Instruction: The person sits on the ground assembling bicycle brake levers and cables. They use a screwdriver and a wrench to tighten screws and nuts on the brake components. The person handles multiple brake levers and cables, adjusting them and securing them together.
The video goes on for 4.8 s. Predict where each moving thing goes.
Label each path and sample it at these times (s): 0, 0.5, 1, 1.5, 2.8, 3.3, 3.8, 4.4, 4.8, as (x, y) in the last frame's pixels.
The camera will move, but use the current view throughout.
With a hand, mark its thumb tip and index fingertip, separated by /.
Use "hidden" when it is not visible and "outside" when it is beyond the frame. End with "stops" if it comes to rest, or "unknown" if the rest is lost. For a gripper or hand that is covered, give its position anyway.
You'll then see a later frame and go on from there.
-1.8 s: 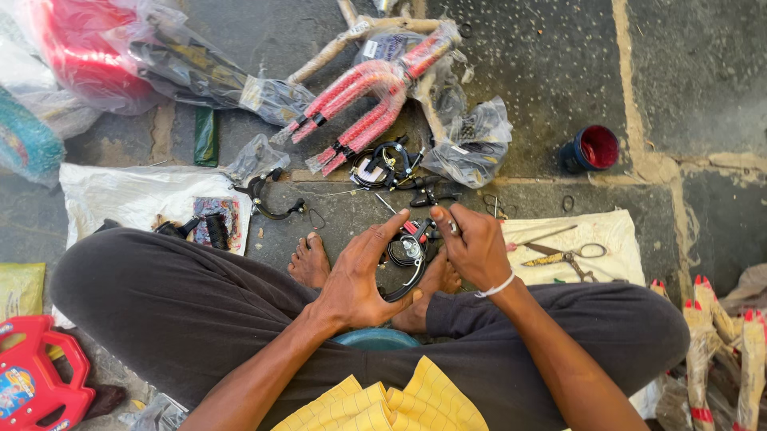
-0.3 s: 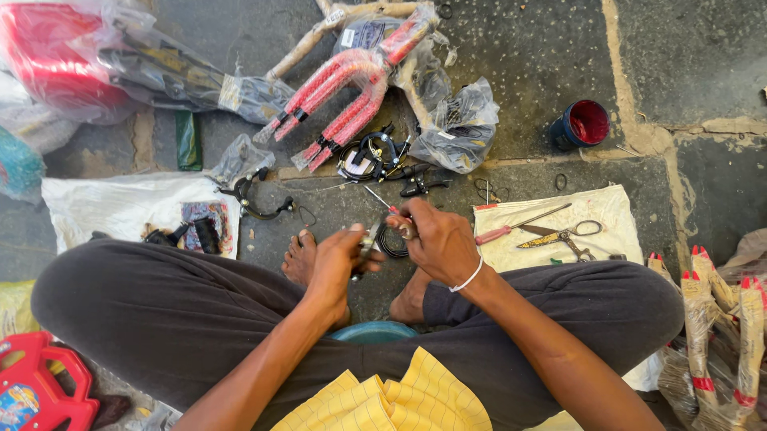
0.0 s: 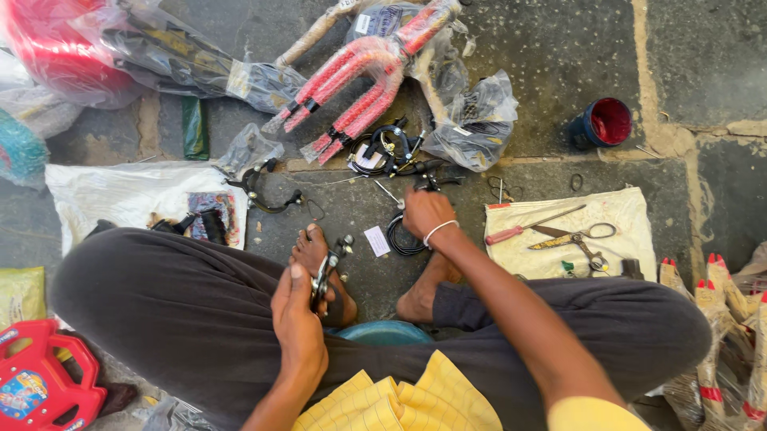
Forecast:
black brake caliper: (326, 273) (313, 261) (317, 259) (313, 265) (344, 272) (349, 274) (365, 297) (383, 307) (378, 308)
red-handled screwdriver: (398, 201) (382, 265) (336, 310) (324, 318) (345, 228) (315, 224) stops
small silver wrench: (426, 255) (431, 279) (394, 358) hidden hidden hidden (383, 283) (393, 294) (387, 294)
left hand: (297, 267)/(320, 279) (277, 252)/(305, 262) (279, 247)/(305, 271) (275, 254)/(301, 277) (357, 283)/(349, 245) (363, 283)/(358, 247) (375, 296)/(373, 254) (387, 320)/(401, 279) (385, 316)/(394, 278)
right hand: (411, 207)/(415, 200) (417, 287)/(412, 275) (372, 350)/(370, 312) (358, 358)/(369, 327) (403, 317)/(394, 297) (395, 316)/(390, 298) (387, 303)/(381, 303) (397, 302)/(400, 284) (395, 305)/(390, 288)

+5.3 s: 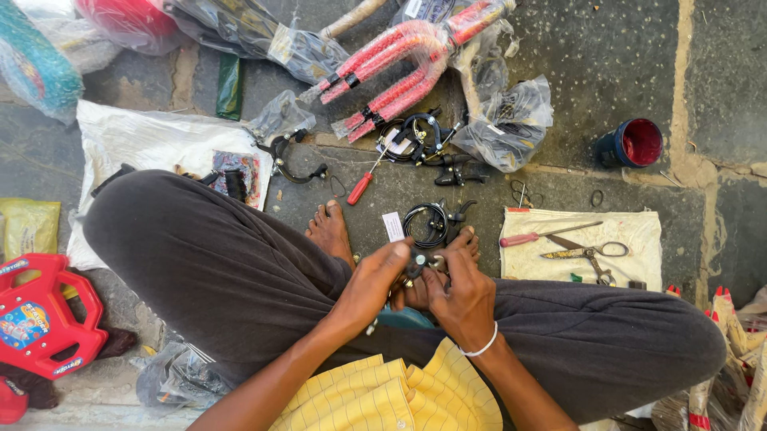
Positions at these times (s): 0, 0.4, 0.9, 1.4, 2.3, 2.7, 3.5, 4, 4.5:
black brake caliper: (409, 274) (395, 293) (407, 314) (411, 316) (405, 313) (404, 306) (410, 312) (412, 315) (419, 321)
small silver wrench: (435, 263) (443, 267) (427, 288) (427, 295) (442, 217) (451, 273) (442, 293) (437, 300) (449, 310)
left hand: (403, 248)/(416, 240) (395, 253)/(419, 260) (403, 267)/(428, 277) (406, 272)/(424, 289) (407, 268)/(427, 286) (403, 268)/(428, 277) (413, 275)/(428, 300) (411, 279)/(428, 313) (421, 282)/(437, 316)
right hand: (427, 273)/(436, 259) (429, 278)/(433, 259) (421, 288)/(429, 279) (426, 286)/(435, 284) (439, 284)/(436, 272) (462, 281)/(457, 271) (446, 296)/(453, 289) (445, 305)/(454, 294) (457, 313)/(462, 308)

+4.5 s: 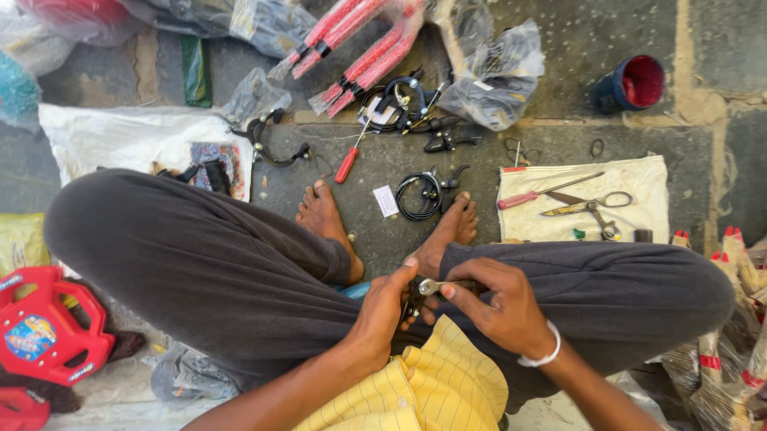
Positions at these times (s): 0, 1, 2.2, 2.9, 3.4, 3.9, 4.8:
black brake caliper: (412, 300) (411, 299) (391, 323) (400, 324) (411, 336) (398, 319) (394, 313)
small silver wrench: (441, 286) (431, 286) (420, 304) (417, 311) (442, 323) (405, 290) (408, 283)
left hand: (410, 260)/(431, 293) (405, 261)/(427, 289) (388, 268)/(409, 299) (390, 270)/(421, 286) (430, 298)/(441, 331) (387, 254)/(410, 289) (385, 288)/(408, 286)
right hand: (449, 289)/(454, 283) (435, 287)/(448, 290) (431, 317)/(429, 316) (421, 323)/(425, 349) (453, 329)/(448, 318) (406, 308)/(414, 290) (412, 301)/(411, 286)

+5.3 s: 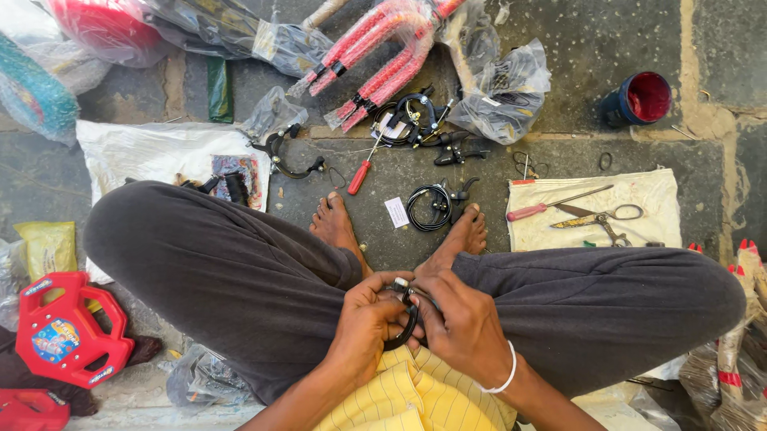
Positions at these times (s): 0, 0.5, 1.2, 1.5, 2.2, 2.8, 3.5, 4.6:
small silver wrench: (410, 287) (422, 333) (414, 297) (416, 296) (431, 288) (446, 281) (432, 297) (438, 300)
left hand: (403, 304)/(412, 283) (392, 272)/(407, 283) (401, 264)/(425, 282) (400, 265)/(426, 276) (396, 271)/(419, 289) (397, 272)/(424, 288) (392, 270)/(420, 284) (400, 269)/(425, 283)
right hand: (421, 300)/(419, 288) (443, 329)/(437, 307) (427, 300)/(429, 286) (427, 302)/(431, 288) (420, 298)/(432, 289) (479, 283)/(458, 270) (442, 297)/(444, 288) (442, 304)/(448, 296)

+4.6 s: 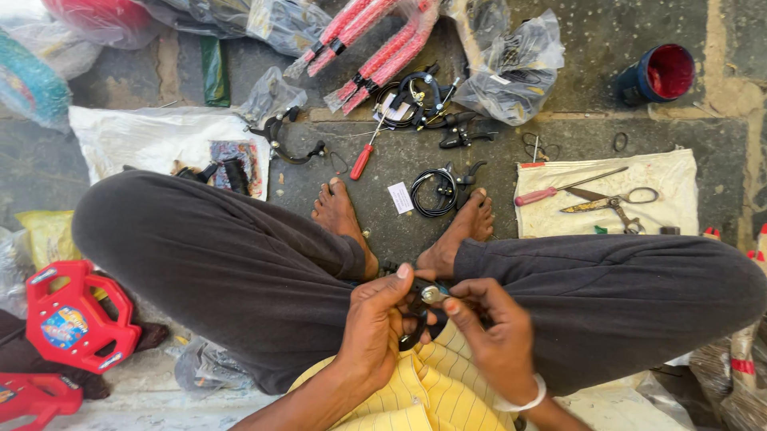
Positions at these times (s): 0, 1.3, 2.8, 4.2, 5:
black brake caliper: (417, 314) (367, 237) (124, 151) (103, 193) (103, 193)
small silver wrench: (441, 298) (552, 120) (614, 40) (635, 29) (530, 92)
black brake caliper: (424, 96) (424, 96) (424, 96) (427, 106) (534, 117)
black brake caliper: (285, 138) (285, 138) (116, 143) (87, 167) (87, 167)
left hand: (401, 267)/(427, 281) (376, 189)/(389, 197) (147, 167)/(130, 140) (390, 108)/(396, 88) (446, 124)/(468, 123)
right hand: (445, 302)/(452, 293) (565, 141)/(579, 140) (616, 62)/(606, 45) (633, 55)/(607, 49) (506, 88)/(520, 126)

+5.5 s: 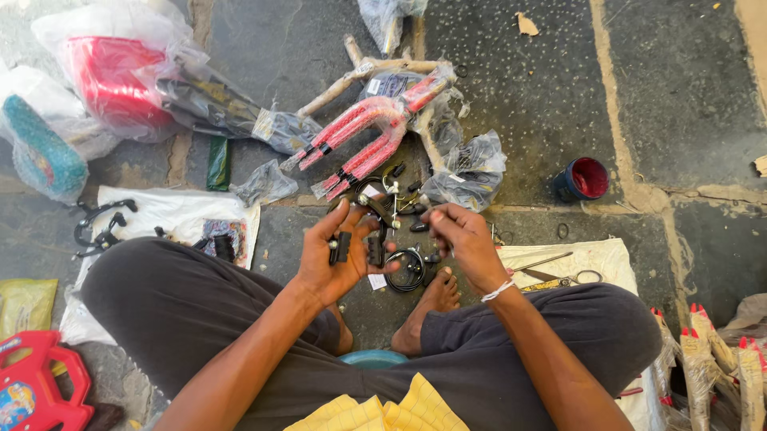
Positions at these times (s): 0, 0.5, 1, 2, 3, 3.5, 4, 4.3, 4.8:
small silver wrench: (431, 212) (410, 238) (416, 225) (411, 220) (435, 211) (436, 240) (416, 244) (457, 217) (451, 222)
black brake caliper: (363, 230) (310, 224) (344, 239) (334, 229) (460, 215) (467, 207) (436, 198) (429, 218) (410, 230)
left hand: (345, 203)/(385, 198) (348, 211)/(384, 206) (361, 214)/(383, 236) (350, 202)/(394, 221) (398, 247)/(410, 226) (386, 238)/(398, 224) (381, 231)/(396, 218) (411, 269)/(411, 225) (422, 283)/(419, 236)
right hand: (432, 212)/(420, 221) (415, 245)/(408, 249) (424, 239)/(422, 228) (418, 252)/(410, 235) (436, 220)/(427, 217) (439, 232)/(442, 207) (421, 254)/(417, 230) (434, 217)/(441, 209) (439, 233)/(443, 230)

